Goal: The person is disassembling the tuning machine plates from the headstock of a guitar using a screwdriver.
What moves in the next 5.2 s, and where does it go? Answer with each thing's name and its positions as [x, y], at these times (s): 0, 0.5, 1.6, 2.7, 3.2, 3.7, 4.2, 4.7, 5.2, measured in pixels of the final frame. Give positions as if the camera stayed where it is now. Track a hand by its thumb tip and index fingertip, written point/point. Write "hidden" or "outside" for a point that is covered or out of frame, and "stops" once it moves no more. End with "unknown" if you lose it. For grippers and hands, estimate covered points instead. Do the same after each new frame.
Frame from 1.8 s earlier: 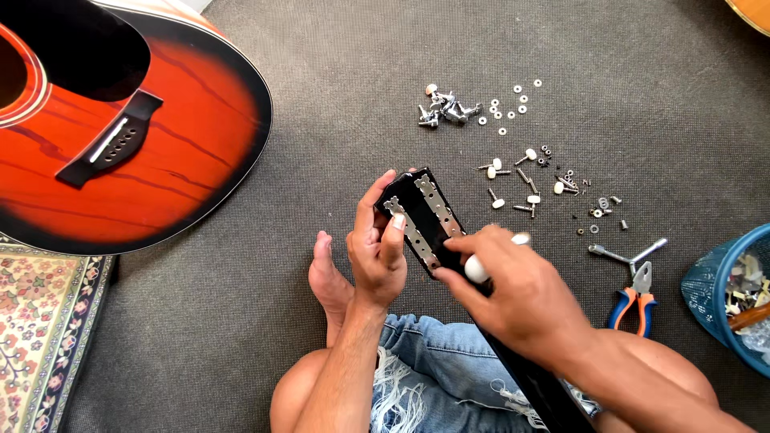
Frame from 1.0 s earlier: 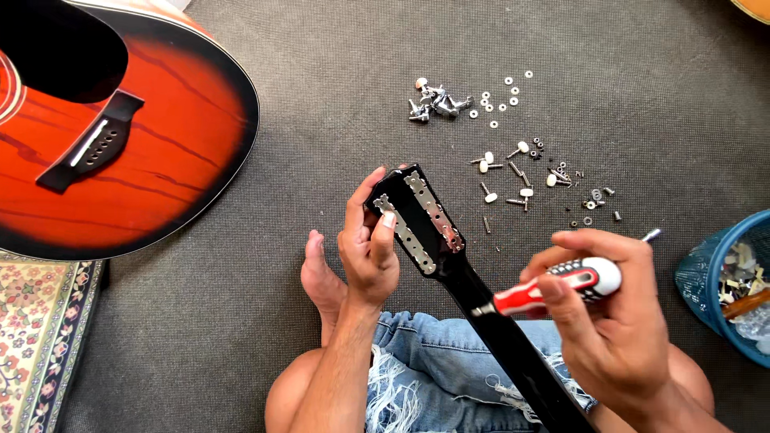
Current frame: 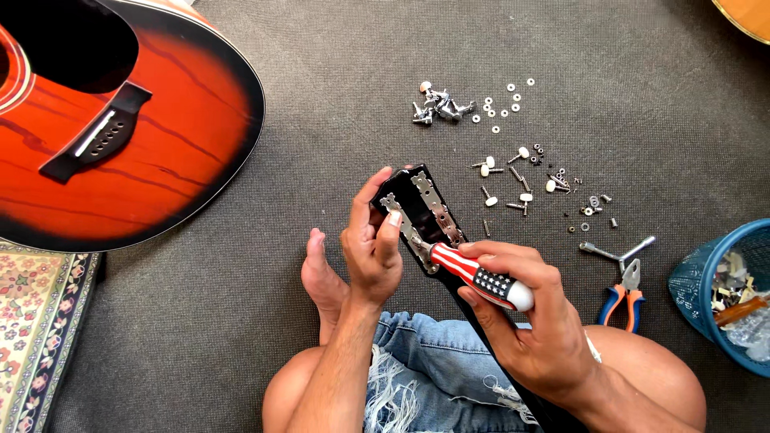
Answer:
stars-and-stripes screwdriver: [474, 274] [437, 238] [438, 275] [505, 245] [486, 238] [472, 261] stops
black guitar: [497, 343] [491, 341] [494, 366] [502, 343] [513, 340] [510, 351] [501, 346] stops
right hand: [468, 296]/[487, 264] [429, 263]/[430, 219] [432, 287]/[420, 255] [491, 264]/[484, 208] [509, 239]/[481, 239] [438, 270]/[456, 263] stops

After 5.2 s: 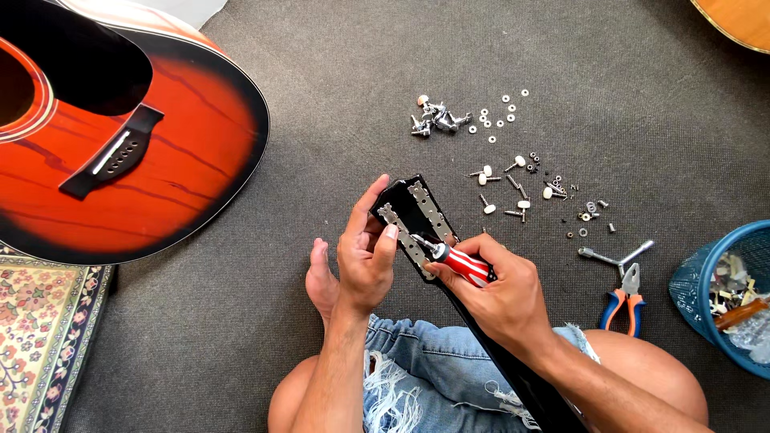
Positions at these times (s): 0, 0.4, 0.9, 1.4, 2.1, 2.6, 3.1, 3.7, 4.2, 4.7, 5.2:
left hand: [392, 234]/[384, 187] [392, 236]/[384, 189] [390, 233]/[381, 187] [396, 222]/[387, 171] [398, 231]/[388, 173] [399, 233]/[384, 178] [391, 240]/[383, 184] [392, 245]/[385, 192] [401, 231]/[385, 177] stops

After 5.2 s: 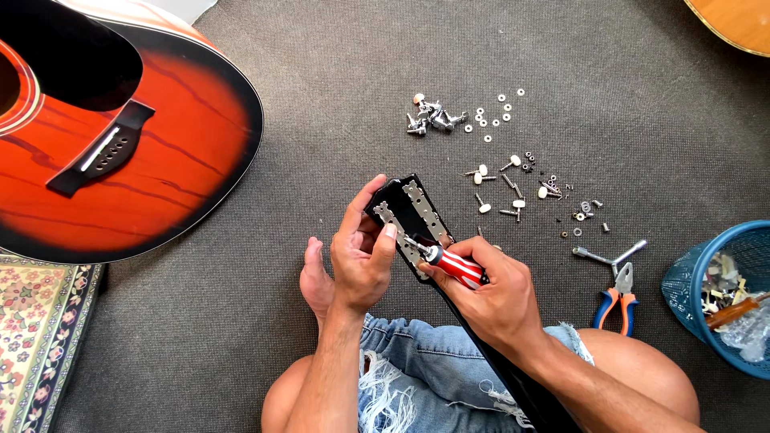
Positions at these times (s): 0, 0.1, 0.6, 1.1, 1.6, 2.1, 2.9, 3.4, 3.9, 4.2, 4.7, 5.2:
stars-and-stripes screwdriver: [455, 266] [455, 266] [453, 268] [453, 268] [454, 272] [437, 294] [429, 295] [435, 281] [452, 272] [480, 254] [467, 272] [469, 268]
black guitar: [486, 346] [486, 347] [486, 348] [488, 348] [488, 352] [497, 374] [496, 370] [494, 372] [488, 360] [486, 344] stops
metal tuning machine plate: [401, 241] [401, 241] [398, 246] [396, 246] [396, 247] [383, 268] [378, 275] [396, 236] [398, 242] [402, 248] stops
left hand: [392, 225]/[381, 175] [393, 225]/[380, 176] [390, 231]/[381, 181] [387, 235]/[379, 182] [389, 237]/[380, 183] [321, 229]/[379, 184] [328, 220]/[382, 182] [375, 231]/[376, 177] [393, 234]/[378, 184] stops
right hand: [426, 268]/[443, 266] [426, 268]/[443, 266] [423, 273]/[444, 268] [424, 272]/[443, 270] [422, 279]/[440, 269] [424, 295]/[420, 275] [417, 299]/[418, 275] [421, 279]/[427, 269] [422, 280]/[431, 266] [455, 262]/[468, 251] [443, 279]/[456, 276] [448, 278]/[456, 271]

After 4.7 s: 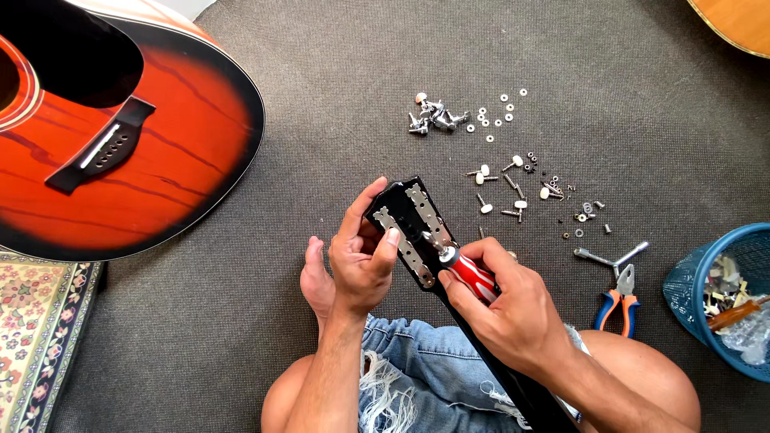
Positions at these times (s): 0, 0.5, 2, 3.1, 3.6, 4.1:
stars-and-stripes screwdriver: [469, 273] [471, 269] [453, 283] [453, 284] [452, 283] [458, 280]
black guitar: [488, 350] [488, 348] [501, 376] [501, 375] [500, 375] [494, 364]
right hand: [445, 279]/[458, 277] [451, 279]/[458, 272] [421, 284]/[419, 263] [421, 285]/[418, 264] [419, 285]/[419, 264] [421, 290]/[426, 257]

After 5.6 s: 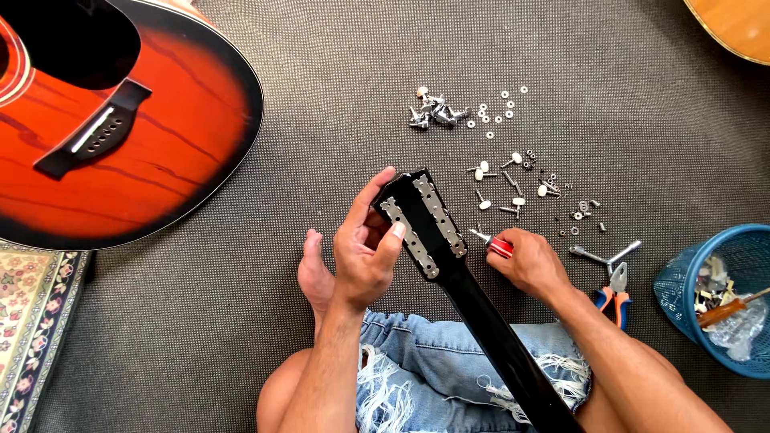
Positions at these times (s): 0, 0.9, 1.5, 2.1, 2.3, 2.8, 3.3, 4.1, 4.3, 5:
stars-and-stripes screwdriver: [499, 247] [454, 266] [430, 254] [424, 262] [430, 263] [444, 264] [517, 253] [507, 223] stops
black guitar: [499, 342] [489, 341] [480, 341] [484, 351] [484, 351] [483, 344] [487, 336] [495, 338] [495, 336] [492, 347]
metal tuning machine plate: [410, 239] [401, 236] [393, 232] [391, 230] [391, 230] [393, 235] [401, 235] [405, 232] [405, 231] [398, 239]
right hand: [491, 260]/[499, 256] [426, 274]/[427, 262] [421, 264]/[426, 255] [417, 262]/[415, 258] [422, 261]/[417, 253] [410, 264]/[416, 254] [498, 264]/[493, 221] [495, 231]/[502, 221] stops

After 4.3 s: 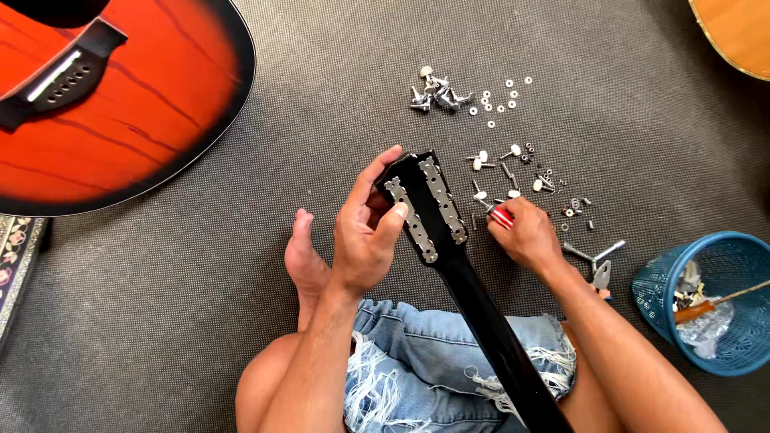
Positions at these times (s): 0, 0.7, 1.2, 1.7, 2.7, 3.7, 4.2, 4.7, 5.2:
stars-and-stripes screwdriver: [500, 216] [505, 220] [492, 226] [562, 316] outside outside outside outside outside
black guitar: [493, 332] [489, 356] [489, 370] [499, 380] outside outside stops
metal tuning machine plate: [411, 220] [405, 226] [401, 233] [406, 238] outside outside stops
left hand: [400, 214]/[395, 163] [391, 220]/[389, 169] [388, 223]/[384, 168] [396, 223]/[391, 168] outside/[307, 412] outside outside outside outside
right hand: [492, 227]/[497, 220] [494, 230]/[498, 219] [490, 239]/[493, 221] [534, 316]/[537, 327] outside outside outside outside outside

